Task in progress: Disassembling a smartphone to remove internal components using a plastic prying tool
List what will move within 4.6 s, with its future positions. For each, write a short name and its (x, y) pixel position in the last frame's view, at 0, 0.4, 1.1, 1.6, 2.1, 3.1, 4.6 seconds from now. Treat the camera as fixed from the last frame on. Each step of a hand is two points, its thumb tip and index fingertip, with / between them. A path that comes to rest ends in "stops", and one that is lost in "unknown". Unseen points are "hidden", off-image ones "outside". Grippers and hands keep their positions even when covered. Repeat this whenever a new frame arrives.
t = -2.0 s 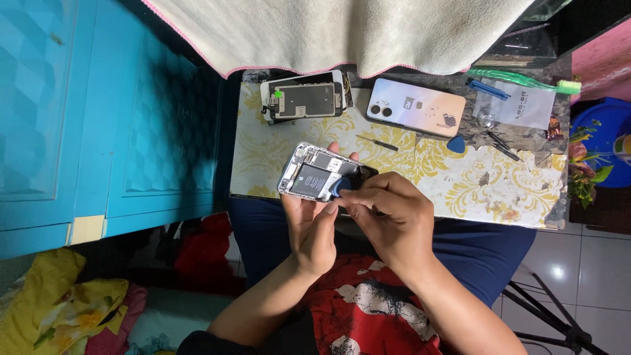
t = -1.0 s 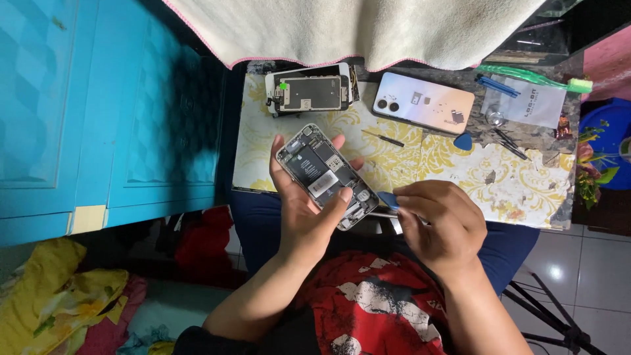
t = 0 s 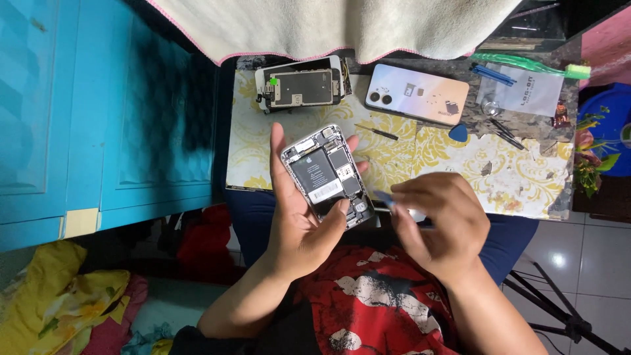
opened smartphone body with exposed battery: (326, 178) (327, 175) (330, 162) (328, 166) (329, 176) (338, 180) (328, 183)
blue plastic prying pick: (385, 198) (367, 171) (368, 159) (372, 168) (365, 168) (385, 161) (365, 179)
left hand: (349, 205)/(279, 129) (348, 204)/(280, 135) (354, 188)/(284, 125) (357, 194)/(287, 126) (357, 202)/(289, 142) (365, 204)/(300, 131) (339, 205)/(298, 144)
right hand: (393, 204)/(399, 199) (376, 184)/(385, 177) (377, 165)/(384, 171) (380, 172)/(384, 164) (374, 173)/(379, 172) (395, 166)/(404, 152) (370, 195)/(381, 182)

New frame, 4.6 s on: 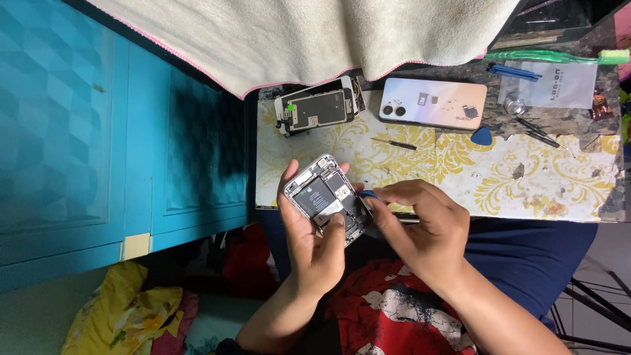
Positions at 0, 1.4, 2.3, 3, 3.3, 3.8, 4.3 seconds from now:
opened smartphone body with exposed battery: (328, 200) (337, 197) (346, 173) (340, 174) (341, 171) (339, 171) (329, 188)
blue plastic prying pick: (367, 194) (369, 191) (369, 161) (361, 164) (361, 160) (361, 161) (366, 165)
left hand: (342, 221)/(297, 166) (354, 219)/(315, 167) (354, 171)/(323, 133) (350, 176)/(319, 134) (351, 175)/(322, 132) (349, 174)/(321, 131) (342, 183)/(311, 150)
right hand: (373, 209)/(382, 196) (373, 201)/(388, 198) (376, 164)/(380, 161) (373, 163)/(379, 165) (372, 159)/(378, 162) (372, 159)/(377, 160) (377, 170)/(384, 162)

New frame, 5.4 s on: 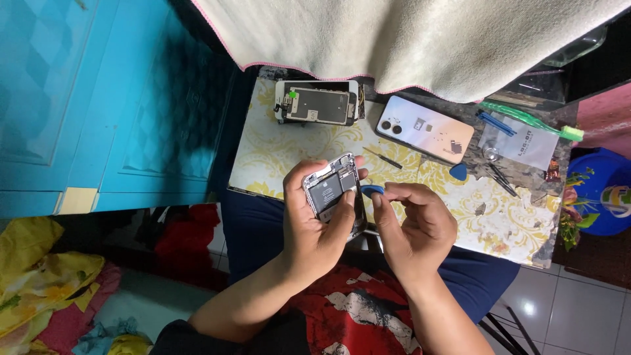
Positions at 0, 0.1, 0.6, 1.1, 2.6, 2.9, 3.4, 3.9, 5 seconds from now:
blue plastic prying pick: (373, 190) (373, 185) (367, 173) stops
small black screwdriver with gold shaft: (384, 158) (384, 158) (384, 158) (384, 158) (385, 159) (401, 156) (378, 193) (364, 201) (363, 198)
left hand: (352, 198)/(323, 161) (352, 197)/(326, 163) (358, 198)/(337, 167) (353, 200)/(333, 159) (357, 200)/(341, 160) (345, 192)/(343, 153) (356, 193)/(348, 164) stops
right hand: (378, 197)/(391, 188) (378, 193)/(390, 187) (371, 179)/(384, 176) (373, 177)/(382, 174) (392, 164)/(397, 161) (406, 166)/(411, 160) (385, 196)/(389, 195) (370, 211)/(378, 206) (372, 208)/(374, 203)

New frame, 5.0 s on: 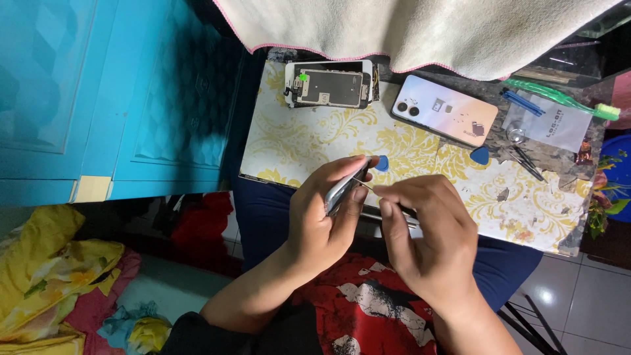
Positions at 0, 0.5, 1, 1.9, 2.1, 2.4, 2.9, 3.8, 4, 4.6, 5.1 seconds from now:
opened smartphone body with exposed battery: (345, 187) (351, 183) (354, 183) (352, 197) (351, 190) (354, 177) (360, 182) (344, 164) (347, 155) (344, 159) (339, 161)
small black screwdriver with gold shaft: (375, 190) (382, 189) (385, 189) (435, 141) stops
left hand: (366, 191)/(363, 158) (361, 185)/(361, 149) (364, 186)/(366, 152) (360, 189)/(358, 146) (356, 185)/(353, 138) (324, 155)/(359, 123) (332, 153)/(367, 125) (339, 147)/(325, 128) (328, 141)/(320, 127) (335, 143)/(327, 136) (291, 147)/(340, 133)
right hand: (385, 203)/(387, 197) (386, 193)/(395, 196) (384, 194)/(399, 192) (420, 171)/(425, 162) (417, 171)/(423, 162) (414, 170)/(418, 165) (405, 177)/(401, 170) (371, 186)/(376, 174) (388, 177)/(397, 156) (384, 181)/(385, 162) (383, 175)/(393, 160)

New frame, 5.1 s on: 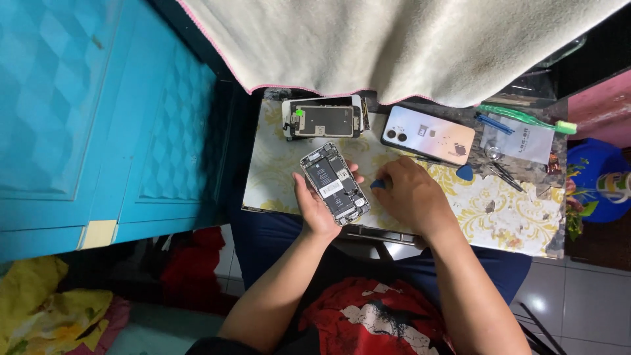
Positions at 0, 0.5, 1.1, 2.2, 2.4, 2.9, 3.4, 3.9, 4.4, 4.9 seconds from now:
opened smartphone body with exposed battery: (334, 183) (336, 184) (336, 185) (340, 188) (342, 186) (342, 187) (343, 185) (343, 188) (348, 186) (341, 188)
blue plastic prying pick: (379, 183) (384, 187) (370, 183) (365, 177) (366, 177) (369, 179) (372, 178) (369, 181) (373, 173) (390, 176)
left hand: (290, 175)/(333, 159) (293, 172)/(338, 160) (305, 177)/(335, 159) (338, 181)/(332, 169) (350, 187)/(337, 166) (354, 196)/(327, 150) (355, 198)/(333, 152) (354, 197)/(339, 156) (359, 192)/(341, 155) (299, 172)/(331, 143)
right hand: (376, 193)/(383, 179) (386, 197)/(390, 182) (372, 187)/(376, 182) (366, 183)/(367, 176) (368, 181)/(370, 174) (371, 181)/(373, 173) (373, 182)/(378, 176) (374, 182)/(375, 176) (371, 176)/(376, 172) (397, 178)/(397, 173)

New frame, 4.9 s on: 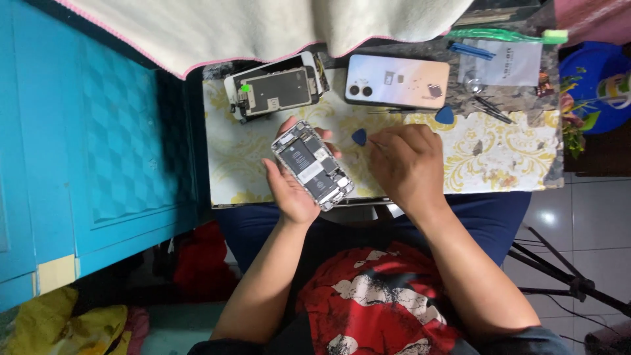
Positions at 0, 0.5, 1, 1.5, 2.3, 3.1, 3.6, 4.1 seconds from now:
opened smartphone body with exposed battery: (313, 166) (317, 160) (318, 162) (316, 183) (288, 226) (283, 233) (280, 232) (281, 218)
small black screwdriver with silver shaft: (495, 113) (495, 113) (500, 121) (398, 173) (319, 230) (317, 233) (314, 221) (313, 212)
left hand: (261, 158)/(291, 117) (279, 150)/(295, 113) (281, 151)/(297, 115) (311, 180)/(305, 140) (314, 230)/(283, 194) (312, 234)/(280, 205) (307, 227)/(279, 201) (306, 216)/(279, 184)
right hand: (372, 142)/(369, 137) (514, 122)/(516, 111) (502, 130)/(505, 118) (398, 181)/(394, 165) (334, 236)/(344, 229) (333, 239)/(343, 235) (330, 226)/(326, 214) (325, 221)/(327, 210)

